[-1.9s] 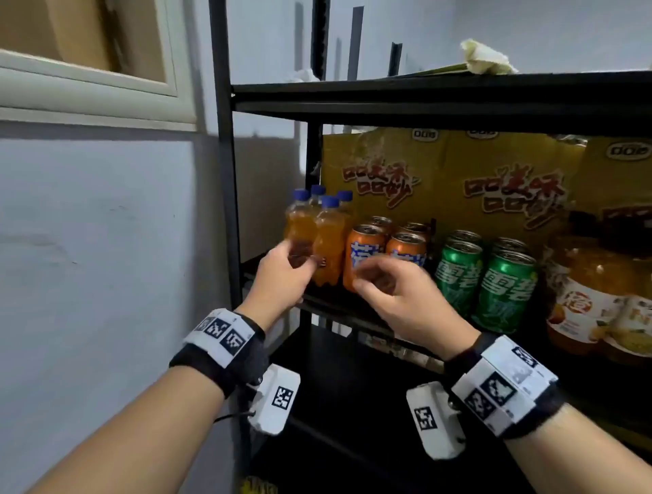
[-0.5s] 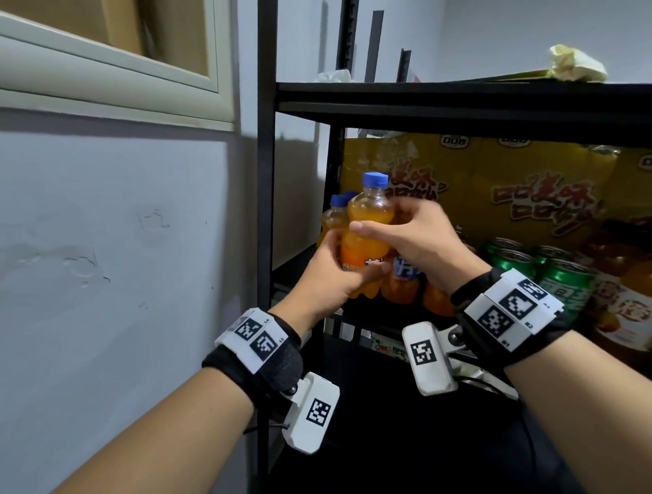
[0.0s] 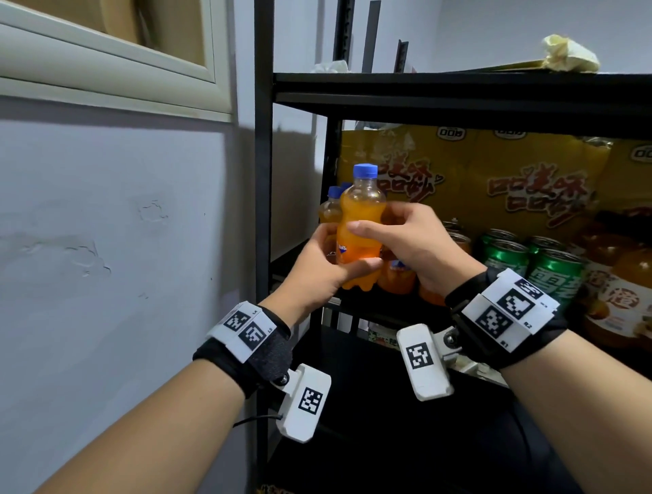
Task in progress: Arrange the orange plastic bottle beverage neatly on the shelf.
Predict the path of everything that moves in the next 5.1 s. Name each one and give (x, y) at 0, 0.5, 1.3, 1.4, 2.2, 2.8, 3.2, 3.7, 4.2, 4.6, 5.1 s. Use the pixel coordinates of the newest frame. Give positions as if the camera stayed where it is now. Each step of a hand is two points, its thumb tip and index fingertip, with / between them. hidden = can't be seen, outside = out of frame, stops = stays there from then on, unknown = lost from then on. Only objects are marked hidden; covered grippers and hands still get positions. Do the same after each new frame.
orange soda bottle with blue cap: (362, 228) (360, 243) (369, 243) (370, 241) (361, 249) (368, 232) (367, 233) (367, 221) (373, 224) (368, 239) (367, 239)
left hand: (375, 258)/(352, 226) (383, 275)/(365, 236) (385, 264)/(369, 242) (373, 260)/(373, 248) (345, 216)/(376, 251) (371, 258)/(352, 218) (370, 259)/(353, 207) (378, 264)/(356, 219) (366, 237)/(328, 206) (340, 244)/(304, 218) (339, 243)/(321, 225)
right hand: (349, 223)/(357, 212) (346, 233)/(362, 212) (357, 227)/(379, 201) (362, 221)/(378, 202) (376, 208)/(354, 245) (362, 227)/(361, 218) (355, 254)/(366, 209) (364, 213)/(377, 181) (357, 214)/(373, 181) (353, 230)/(368, 195) (355, 236)/(371, 189)

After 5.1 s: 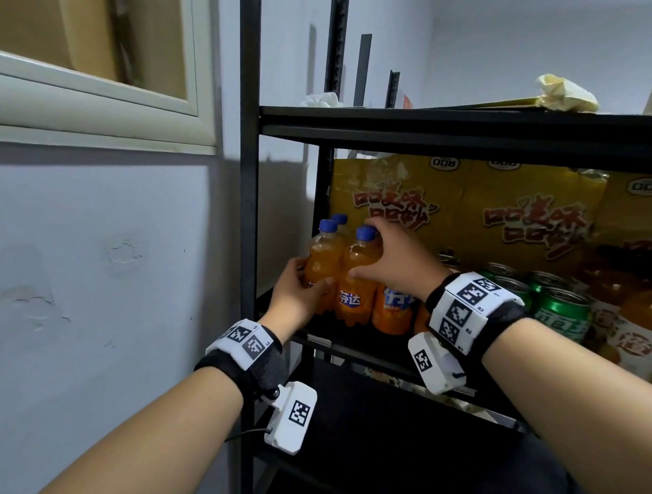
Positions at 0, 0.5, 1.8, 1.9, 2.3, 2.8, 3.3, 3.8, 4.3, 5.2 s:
orange soda bottle with blue cap: (324, 264) (336, 235) (382, 276) (381, 273) (381, 279) (380, 283) (387, 281) (387, 282) (403, 292) (382, 271)
left hand: (330, 277)/(311, 258) (342, 240)/(318, 223) (382, 281)/(359, 249) (381, 282)/(368, 256) (383, 289)/(366, 260) (388, 298)/(369, 265) (391, 296)/(373, 259) (407, 309)/(381, 268) (379, 264)/(397, 281) (383, 313)/(367, 243)
right hand: (346, 272)/(363, 222) (331, 216)/(349, 198) (355, 246)/(364, 238) (357, 246)/(365, 233) (355, 245)/(370, 231) (361, 249)/(381, 225) (373, 248)/(394, 219) (372, 245)/(400, 219) (404, 220)/(401, 244) (364, 282)/(381, 245)

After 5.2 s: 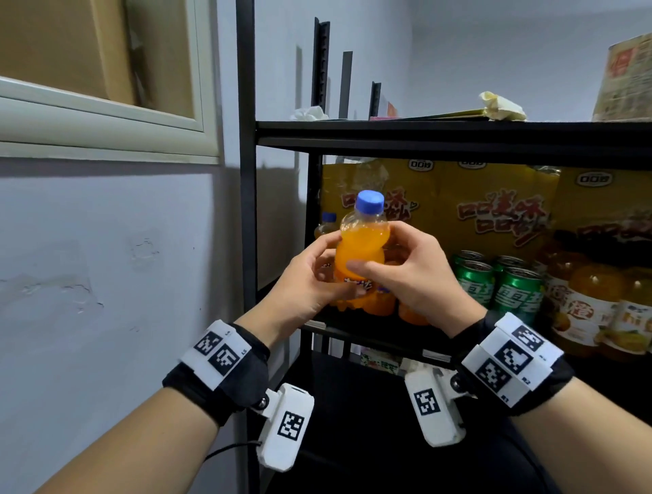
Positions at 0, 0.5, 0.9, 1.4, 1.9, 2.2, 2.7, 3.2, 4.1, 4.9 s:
orange soda bottle with blue cap: hidden hidden (344, 270) (344, 267) (344, 265) (348, 283) stops
orange soda bottle with blue cap: (361, 250) (327, 261) (296, 248) (307, 261) (312, 255) (313, 254) (318, 247) stops
orange soda bottle with blue cap: hidden hidden hidden hidden hidden (358, 225) (360, 229) (368, 212) (377, 221) (370, 228)
left hand: (366, 290)/(351, 234) (341, 280)/(328, 221) (332, 267)/(301, 239) (332, 273)/(304, 253) (327, 264)/(307, 247) (322, 259)/(312, 251) (324, 257)/(311, 248) (317, 242)/(298, 237) (386, 237)/(376, 225) (371, 240)/(367, 235)
right hand: (349, 264)/(362, 233) (328, 277)/(339, 236) (342, 227)/(348, 217) (344, 235)/(344, 214) (345, 233)/(348, 224) (344, 201)/(350, 203) (360, 230)/(357, 224) (362, 184)/(370, 174) (360, 201)/(372, 198) (362, 213)/(383, 188)

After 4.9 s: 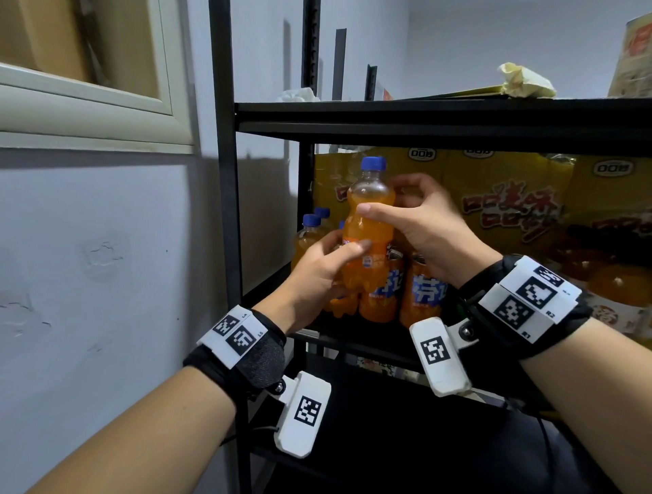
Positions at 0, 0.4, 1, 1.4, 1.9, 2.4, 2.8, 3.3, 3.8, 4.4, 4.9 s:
orange soda bottle with blue cap: (369, 226) (369, 233) (373, 237) (372, 244) (366, 247) (371, 243) (380, 241) (399, 236) (393, 239) (377, 231) (381, 200)
left hand: (369, 241)/(365, 233) (373, 249)/(354, 232) (369, 244)/(365, 240) (373, 256)/(360, 241) (357, 247)/(365, 251) (353, 256)/(365, 253) (358, 246)/(379, 252) (374, 198)/(410, 251) (393, 261)/(385, 228) (374, 260)/(359, 202) (316, 248)/(284, 228)
right hand: (359, 210)/(383, 180) (352, 217)/(373, 192) (357, 212)/(370, 200) (357, 223)/(371, 202) (354, 216)/(368, 205) (365, 204)/(379, 194) (376, 202)/(389, 193) (395, 207)/(388, 241) (386, 223)/(382, 218) (358, 260)/(377, 185) (366, 211)/(371, 165)

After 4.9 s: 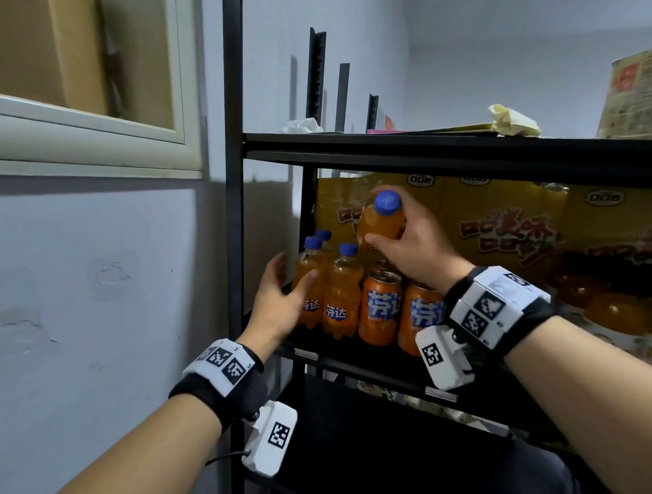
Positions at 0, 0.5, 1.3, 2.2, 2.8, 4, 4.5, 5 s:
orange soda bottle with blue cap: (379, 226) (358, 242) (356, 250) stops
orange soda bottle with blue cap: (326, 251) (326, 251) (326, 251) (317, 229) (350, 204) (380, 289) (379, 288) (369, 295)
left hand: (316, 270)/(286, 249) (337, 297)/(309, 259) (342, 303)/(312, 260) (342, 311)/(313, 263) (308, 263)/(285, 244) (370, 285)/(374, 280) (375, 292)/(370, 280) (369, 303)/(368, 289)
right hand: (365, 236)/(370, 193) (339, 244)/(347, 225) (331, 216)/(346, 229) (314, 212)/(326, 218) (392, 170)/(400, 180) (368, 262)/(380, 248) (368, 260)/(378, 249) (360, 266)/(374, 250)

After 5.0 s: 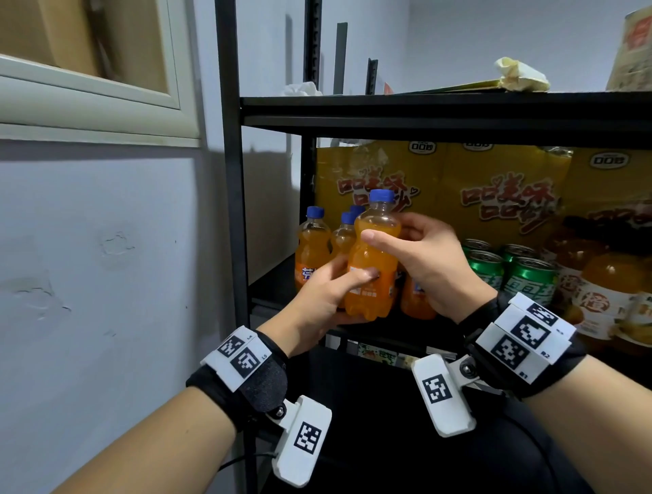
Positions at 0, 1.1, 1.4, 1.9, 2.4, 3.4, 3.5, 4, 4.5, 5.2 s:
orange soda bottle with blue cap: (374, 256) (385, 257) (388, 256) (388, 256) (398, 252) (390, 260) (386, 262) (323, 249) (307, 259) (312, 249)
left hand: (373, 267)/(371, 255) (381, 264)/(382, 259) (393, 268)/(382, 253) (389, 272)/(382, 255) (395, 269)/(400, 258) (399, 291)/(398, 243) (389, 291)/(379, 231) (340, 266)/(314, 235) (318, 272)/(304, 246) (339, 275)/(319, 231)
right hand: (364, 231)/(377, 217) (380, 229)/(387, 220) (377, 235)/(388, 219) (381, 235)/(395, 215) (390, 219)/(399, 218) (372, 285)/(392, 233) (371, 287)/(388, 237) (352, 238)/(362, 217) (343, 203)/(375, 185) (318, 209)/(350, 200)

